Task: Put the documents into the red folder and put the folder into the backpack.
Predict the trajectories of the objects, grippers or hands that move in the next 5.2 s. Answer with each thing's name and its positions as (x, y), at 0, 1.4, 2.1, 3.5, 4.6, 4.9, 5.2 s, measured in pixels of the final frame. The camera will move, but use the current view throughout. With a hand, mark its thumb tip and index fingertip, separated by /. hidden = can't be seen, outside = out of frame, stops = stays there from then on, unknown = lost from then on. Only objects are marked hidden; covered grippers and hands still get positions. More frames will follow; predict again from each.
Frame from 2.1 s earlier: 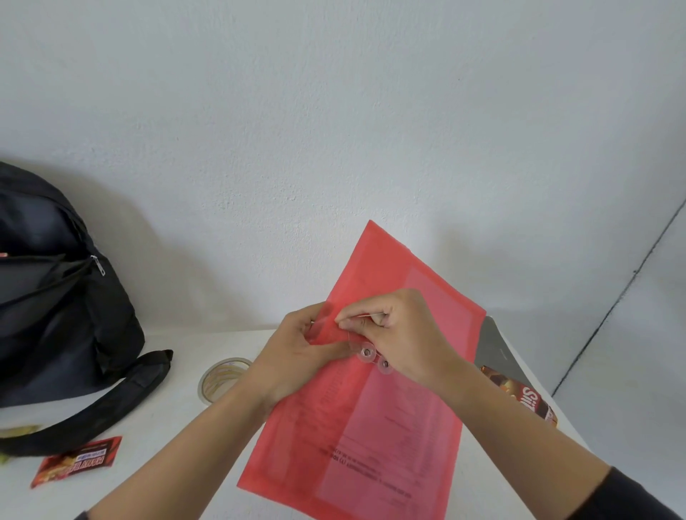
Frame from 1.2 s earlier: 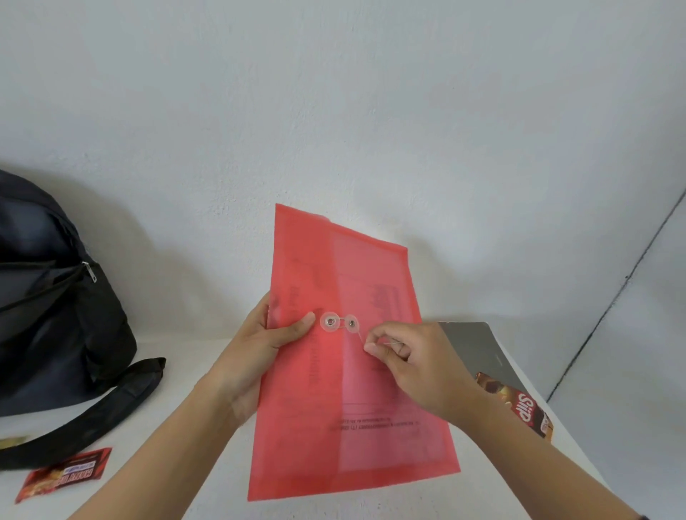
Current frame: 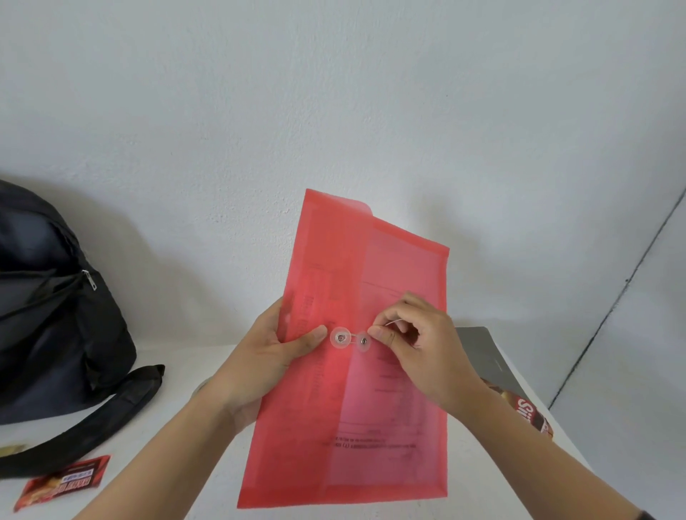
red plastic document folder: (354, 359) (351, 337) (335, 344) outside outside outside outside
black backpack: (51, 309) (51, 309) (51, 309) outside outside outside outside
left hand: (328, 329)/(330, 301) (319, 317)/(317, 291) (299, 326)/(298, 303) outside outside outside outside
right hand: (371, 328)/(375, 334) (353, 349)/(358, 356) (390, 332)/(400, 323) (23, 235)/(32, 217) (18, 179)/(16, 161) (4, 184)/(5, 168) outside

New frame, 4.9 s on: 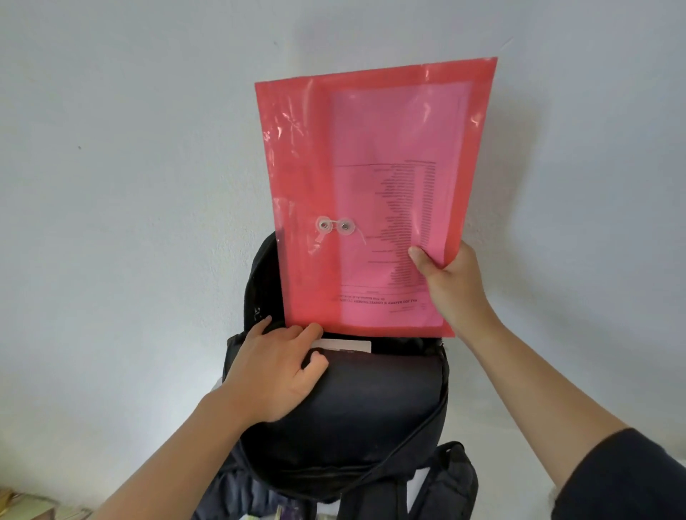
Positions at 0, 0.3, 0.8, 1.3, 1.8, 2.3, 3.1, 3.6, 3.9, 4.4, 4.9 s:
red plastic document folder: (373, 204) (341, 218) (290, 244) (300, 257) (304, 256) (376, 208) (322, 181) (362, 205) (347, 232) (329, 172) (333, 196)
black backpack: (341, 395) (342, 395) (337, 401) (337, 402) (335, 407) (333, 382) (333, 382) (333, 382) (333, 382) (333, 382) (334, 388)
left hand: (316, 349)/(317, 344) (317, 350)/(316, 345) (315, 354)/(328, 351) (324, 352)/(334, 354) (349, 375)/(337, 355) (302, 220)/(271, 199) (298, 227)/(286, 207) (267, 224)/(285, 211) (257, 255)/(282, 249) (306, 260)/(310, 248) (310, 344)/(300, 353)
right hand: (412, 243)/(413, 227) (404, 245)/(400, 226) (341, 267)/(333, 250) (357, 295)/(356, 277) (360, 292)/(359, 274) (420, 237)/(424, 219) (417, 318)/(410, 310) (436, 284)/(443, 267) (447, 265)/(459, 251) (350, 283)/(349, 260) (370, 287)/(367, 265)

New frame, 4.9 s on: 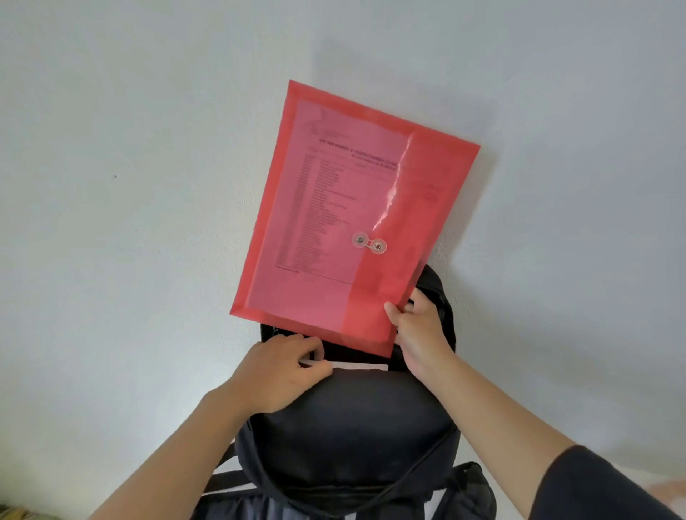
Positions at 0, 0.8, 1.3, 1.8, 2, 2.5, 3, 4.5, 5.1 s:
red plastic document folder: (348, 220) (369, 253) (384, 228) (391, 225) (372, 234) (314, 260) (320, 268) (332, 301) (344, 319)
black backpack: (352, 405) (351, 413) (352, 409) (354, 410) (353, 408) (356, 409) (356, 414) (354, 419) (356, 423)
left hand: (329, 361)/(317, 370) (328, 367)/(309, 347) (332, 369)/(316, 338) (332, 373)/(308, 358) (331, 371)/(308, 357) (341, 351)/(312, 365) (336, 368)/(343, 369) (342, 362)/(345, 374) (341, 366)/(338, 383)
right hand: (384, 306)/(381, 285) (440, 304)/(432, 294) (445, 301)/(438, 274) (445, 298)/(438, 272) (443, 299)/(435, 271) (416, 313)/(395, 285) (411, 319)/(400, 295) (386, 355)/(393, 338) (395, 361)/(408, 350)

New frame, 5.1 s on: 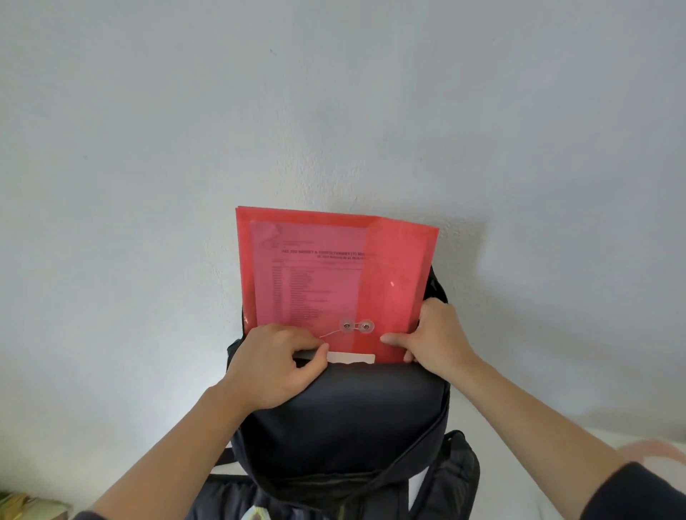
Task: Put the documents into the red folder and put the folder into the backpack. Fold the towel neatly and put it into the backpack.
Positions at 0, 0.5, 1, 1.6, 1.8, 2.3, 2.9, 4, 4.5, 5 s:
black backpack: (341, 397) (339, 388) (340, 381) (342, 368) (343, 364) (318, 354) stops
left hand: (324, 342)/(323, 360) (325, 342)/(327, 357) (324, 337)/(328, 350) (354, 389)/(348, 352) (356, 384)/(349, 348) (411, 397)/(412, 361) (581, 488)/(598, 494) outside outside outside
right hand: (380, 336)/(393, 325) (378, 356)/(390, 328) (384, 334)/(393, 325) (391, 316)/(396, 301) (386, 323)/(393, 316) (421, 351)/(419, 332) (629, 474)/(621, 478) outside outside outside

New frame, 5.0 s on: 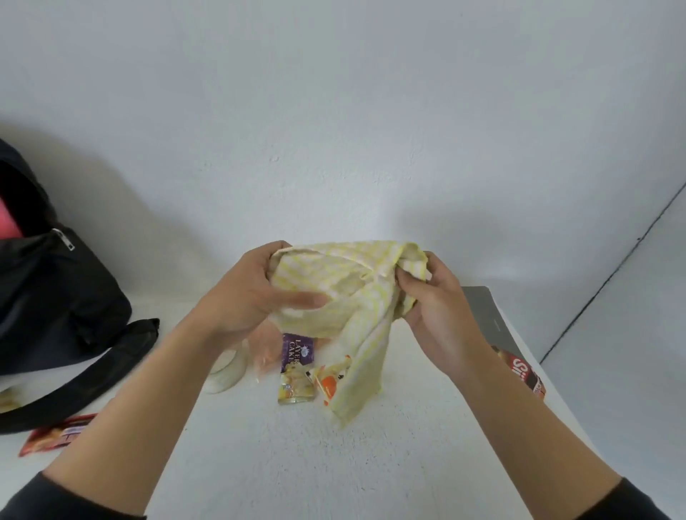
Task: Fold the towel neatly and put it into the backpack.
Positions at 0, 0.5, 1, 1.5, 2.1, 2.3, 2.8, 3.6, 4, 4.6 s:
yellow and white striped towel: (352, 298) (236, 337) (148, 420) (117, 437) (83, 309) (127, 388) (133, 441) (170, 440) (164, 431) (177, 419)
left hand: (325, 310)/(311, 278) (172, 282)/(215, 289) (143, 418)/(130, 296) (86, 364)/(114, 350) (35, 280)/(40, 265) (98, 360)/(100, 362) (86, 495)/(103, 451) (147, 401)/(143, 385) (139, 360)/(136, 370) (151, 365)/(141, 365)
right hand: (396, 273)/(389, 266) (320, 288)/(297, 297) (278, 305)/(245, 308) (263, 346)/(267, 346) (268, 258)/(261, 272) (256, 345)/(262, 363) (267, 480)/(274, 466) (263, 383)/(268, 371) (283, 357)/(278, 362) (281, 348)/(280, 350)

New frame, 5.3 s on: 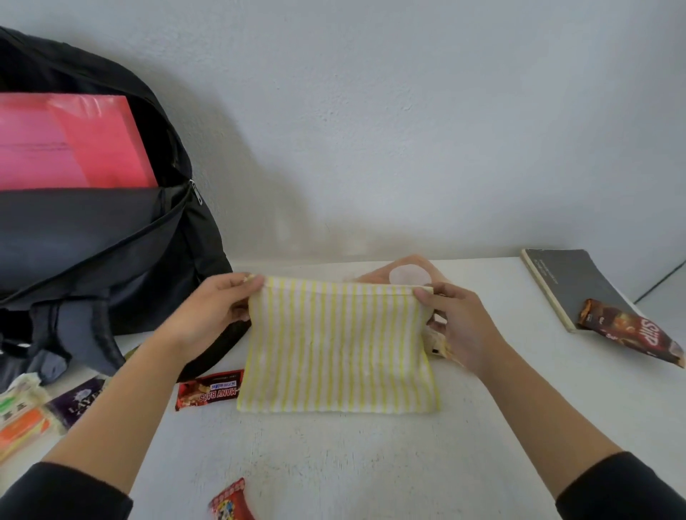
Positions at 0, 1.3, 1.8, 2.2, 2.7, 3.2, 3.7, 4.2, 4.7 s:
yellow and white striped towel: (339, 345) (365, 311) (356, 298) (355, 308) (328, 306) (329, 314) (359, 303) (376, 323) (371, 322)
left hand: (263, 278)/(272, 296) (366, 233)/(350, 249) (354, 246)/(344, 243) (347, 260)/(332, 223) (321, 240)/(330, 247) (360, 231)/(358, 240) (305, 350)/(301, 335) (305, 330)/(304, 326) (358, 295)/(364, 284)
right hand: (415, 293)/(416, 295) (367, 233)/(367, 239) (345, 240)/(347, 232) (363, 239)/(359, 244) (392, 283)/(384, 271) (356, 239)/(356, 252) (394, 236)/(397, 255) (418, 257)/(413, 271) (371, 302)/(369, 270)

